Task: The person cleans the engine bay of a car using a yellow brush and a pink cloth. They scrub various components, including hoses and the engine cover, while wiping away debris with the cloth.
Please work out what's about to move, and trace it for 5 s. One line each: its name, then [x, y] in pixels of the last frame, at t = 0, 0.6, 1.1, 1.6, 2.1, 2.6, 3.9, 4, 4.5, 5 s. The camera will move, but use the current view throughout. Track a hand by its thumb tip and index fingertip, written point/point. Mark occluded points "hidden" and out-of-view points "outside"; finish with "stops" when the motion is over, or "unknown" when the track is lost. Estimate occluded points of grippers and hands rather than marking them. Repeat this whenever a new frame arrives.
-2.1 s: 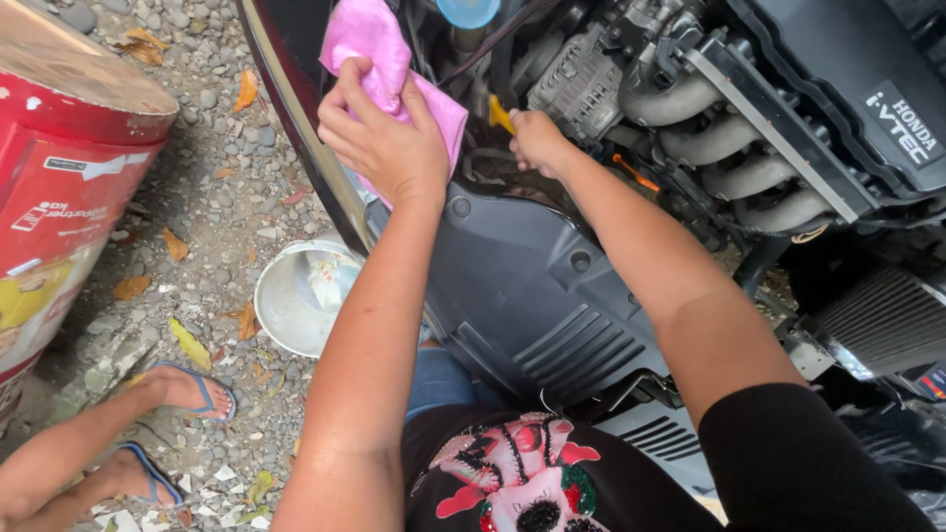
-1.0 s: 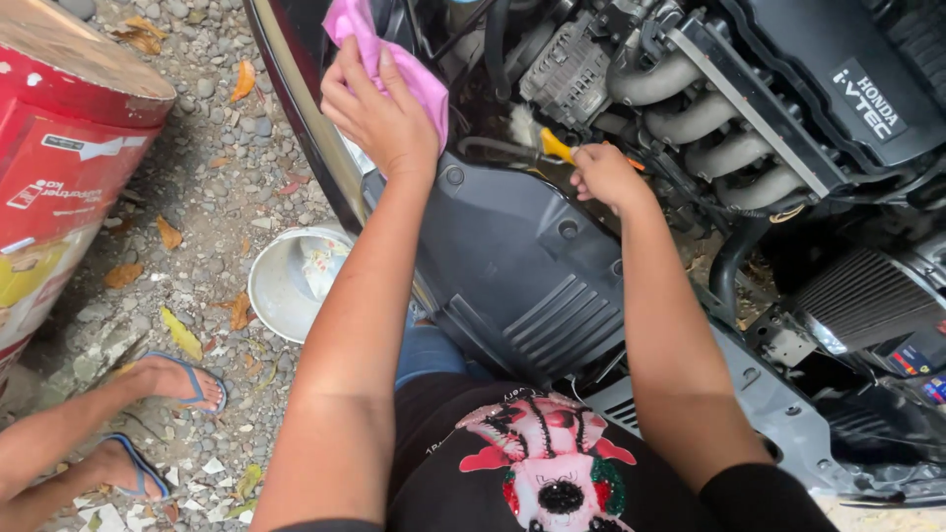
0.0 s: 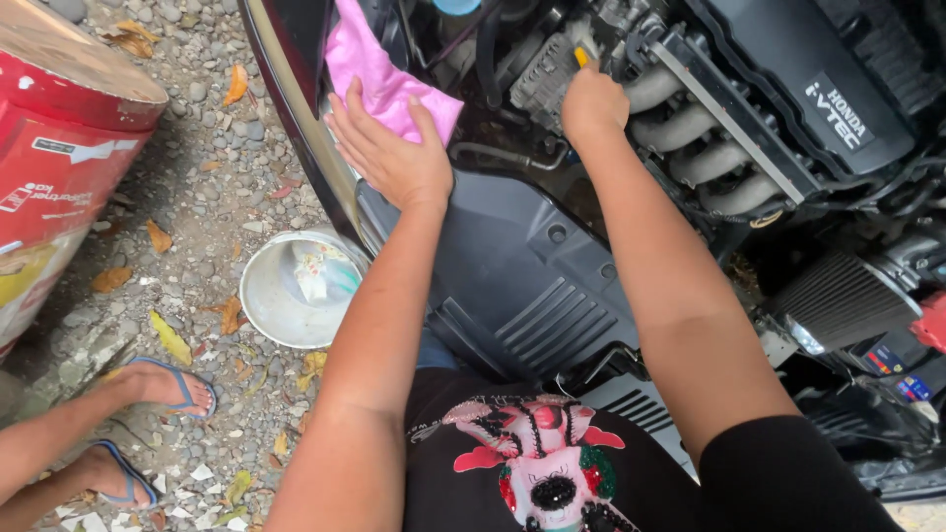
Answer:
yellow-handled paintbrush: [584, 56] [577, 51] [560, 45] [537, 127] [586, 114] [576, 125] [567, 121] [594, 137] [514, 61] [579, 114]
right hand: [585, 91]/[595, 63] [573, 80]/[586, 68] [567, 65]/[576, 57] [549, 142]/[552, 134] [581, 138]/[597, 118] [576, 145]/[583, 123] [583, 138]/[578, 119] [594, 154]/[598, 152] [530, 87]/[526, 77] [580, 129]/[580, 131]

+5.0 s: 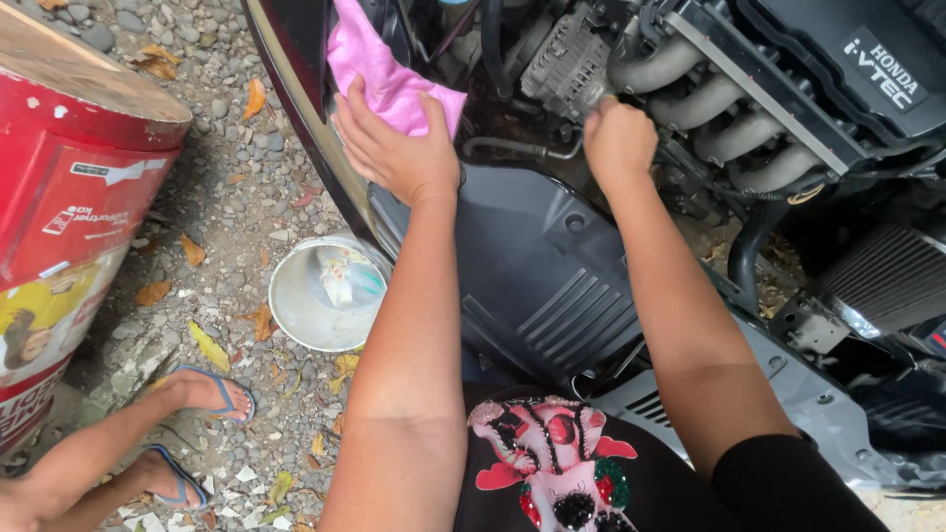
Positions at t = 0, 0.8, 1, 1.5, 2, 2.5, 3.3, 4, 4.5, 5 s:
yellow-handled paintbrush: [597, 100] [587, 68] [588, 67] [637, 3] [573, 43] [578, 28] [576, 19] [583, 15] [636, 93] [826, 180]
right hand: [599, 115]/[600, 118] [566, 102]/[575, 82] [557, 88]/[574, 74] [585, 25]/[591, 32] [550, 67]/[554, 70] [544, 72]/[555, 71] [537, 56]/[547, 60] [548, 38]/[554, 50] [614, 141]/[603, 131] [796, 195]/[788, 176]

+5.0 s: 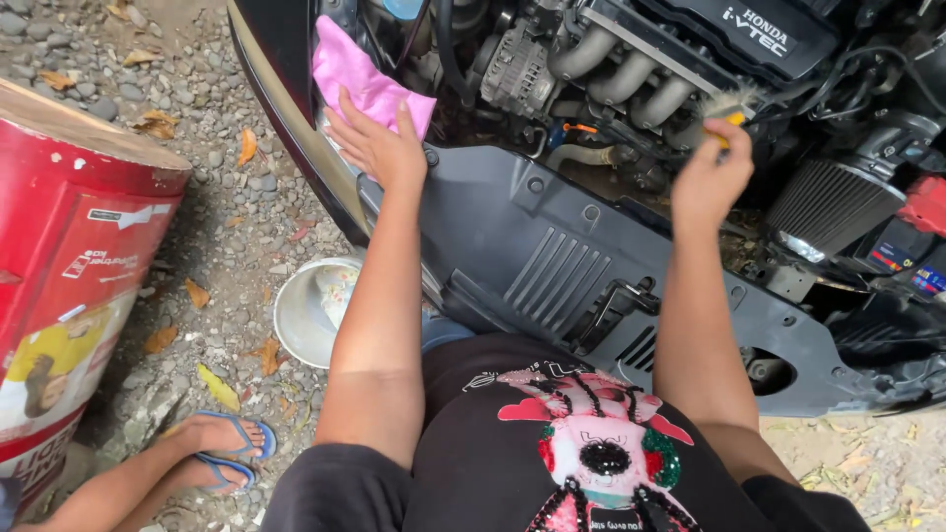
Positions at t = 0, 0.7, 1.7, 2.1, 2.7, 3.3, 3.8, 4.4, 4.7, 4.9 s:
pink cloth: [364, 86] [366, 87] [368, 129] [426, 133] [422, 131] [425, 129] [422, 128] stops
yellow-handled paintbrush: [730, 120] [744, 126] [768, 130] [617, 156] [594, 100] [598, 81] [595, 85] [598, 140] [662, 136] [648, 109]
left hand: [400, 108]/[340, 93] [414, 122]/[346, 97] [376, 153]/[361, 153] [491, 142]/[397, 143] [466, 142]/[398, 140] stops
right hand: [711, 137]/[701, 122] [741, 147]/[724, 138] [753, 157]/[774, 131] [624, 175]/[617, 149] [609, 108]/[603, 97] [602, 96]/[604, 79] [573, 120]/[581, 92] [614, 154]/[598, 148] [672, 150]/[653, 143] [649, 133]/[637, 119]

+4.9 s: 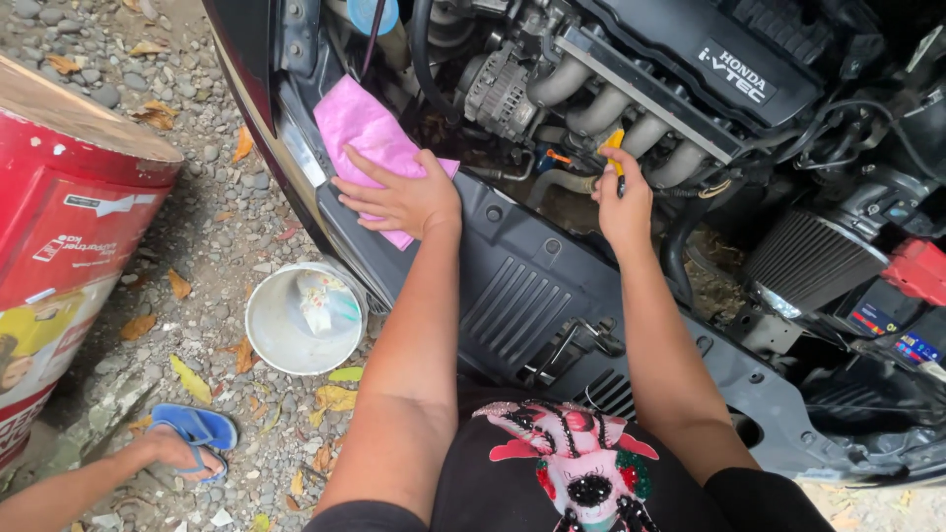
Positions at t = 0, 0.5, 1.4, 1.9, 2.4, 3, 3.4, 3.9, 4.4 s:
pink cloth: [370, 148] [371, 146] [374, 147] [374, 147] [374, 143] [373, 147] [372, 150] [396, 147] [419, 181]
yellow-handled paintbrush: [613, 145] [602, 158] [602, 194] [648, 163] [634, 197] [662, 197] [664, 179] [630, 182] [606, 163]
left hand: [420, 160]/[349, 153] [421, 160]/[348, 151] [421, 161]/[349, 151] [420, 160]/[349, 152] [420, 158]/[349, 152] [420, 159]/[349, 153] [421, 159]/[348, 153] [440, 169]/[376, 141] [483, 222]/[413, 189]
right hand: [612, 170]/[602, 154] [608, 180]/[599, 164] [607, 214]/[605, 190] [641, 178]/[654, 154] [640, 227]/[639, 201] [651, 216]/[660, 194] [659, 201]/[666, 182] [626, 220]/[628, 192] [602, 186]/[609, 155]

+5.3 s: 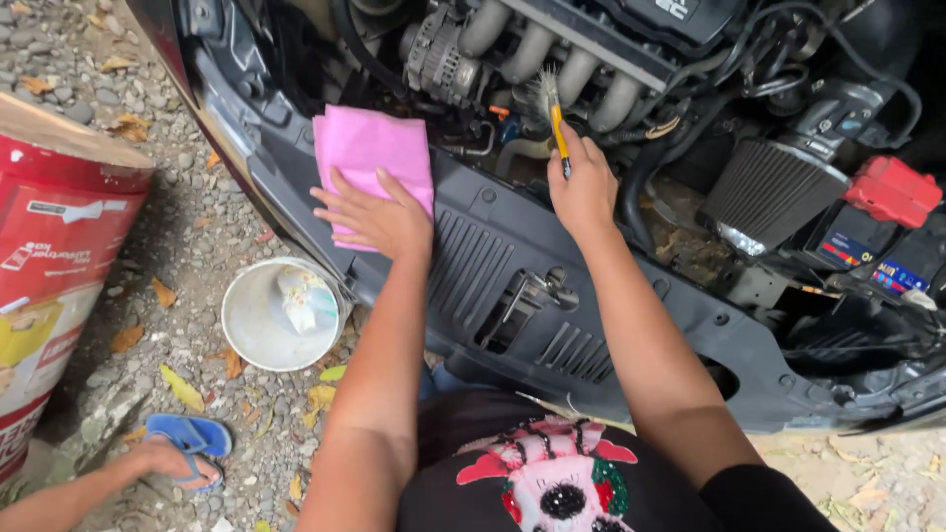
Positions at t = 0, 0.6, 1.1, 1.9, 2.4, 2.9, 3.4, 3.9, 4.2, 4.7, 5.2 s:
yellow-handled paintbrush: [556, 120] [544, 120] [516, 53] [490, 99] [483, 108] [496, 61] [492, 61] [482, 84] [574, 84] outside [669, 68]
right hand: [556, 151]/[562, 122] [554, 126]/[554, 107] [516, 87]/[525, 51] [490, 121]/[499, 91] [484, 121]/[491, 96] [484, 97]/[502, 55] [477, 98]/[498, 58] [482, 109]/[487, 78] [578, 103]/[585, 86] [547, 7]/outside [644, 87]/[662, 73]

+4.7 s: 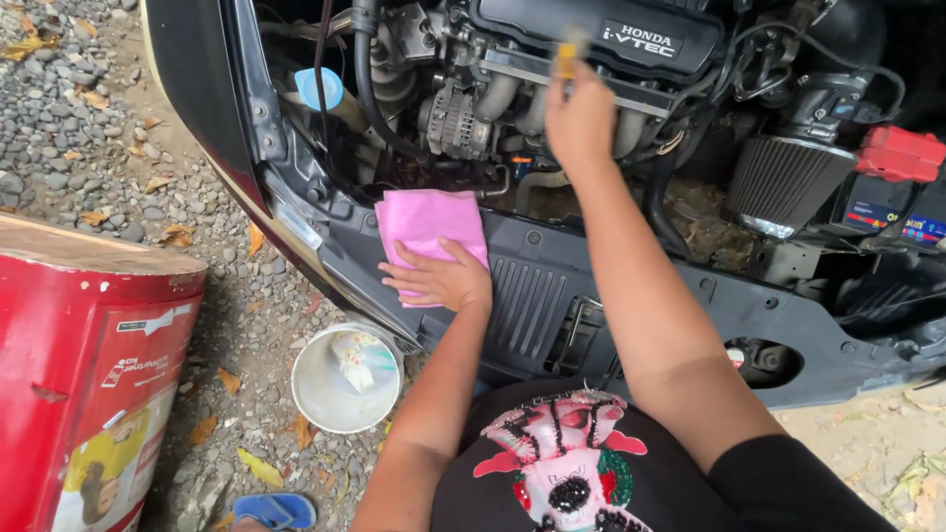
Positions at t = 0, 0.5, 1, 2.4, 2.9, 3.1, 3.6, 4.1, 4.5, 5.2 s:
yellow-handled paintbrush: [566, 61] [677, 104] [618, 87] [658, 217] [654, 215] [655, 222] [689, 235] [617, 189] [711, 216] [679, 209]
left hand: [439, 242]/[393, 249] [443, 243]/[396, 248] [443, 246]/[398, 247] [485, 255]/[398, 242] [485, 256]/[397, 243] [485, 255]/[398, 243] [483, 251]/[415, 256] [476, 258]/[422, 260] stops
right hand: [562, 79]/[568, 64] [659, 123]/[672, 108] [612, 111]/[620, 92] [653, 241]/[660, 219] [636, 247]/[641, 226] [640, 248]/[655, 224] [737, 229]/[711, 223] [630, 168]/[619, 178] [680, 183]/[693, 203] [658, 186]/[673, 202]

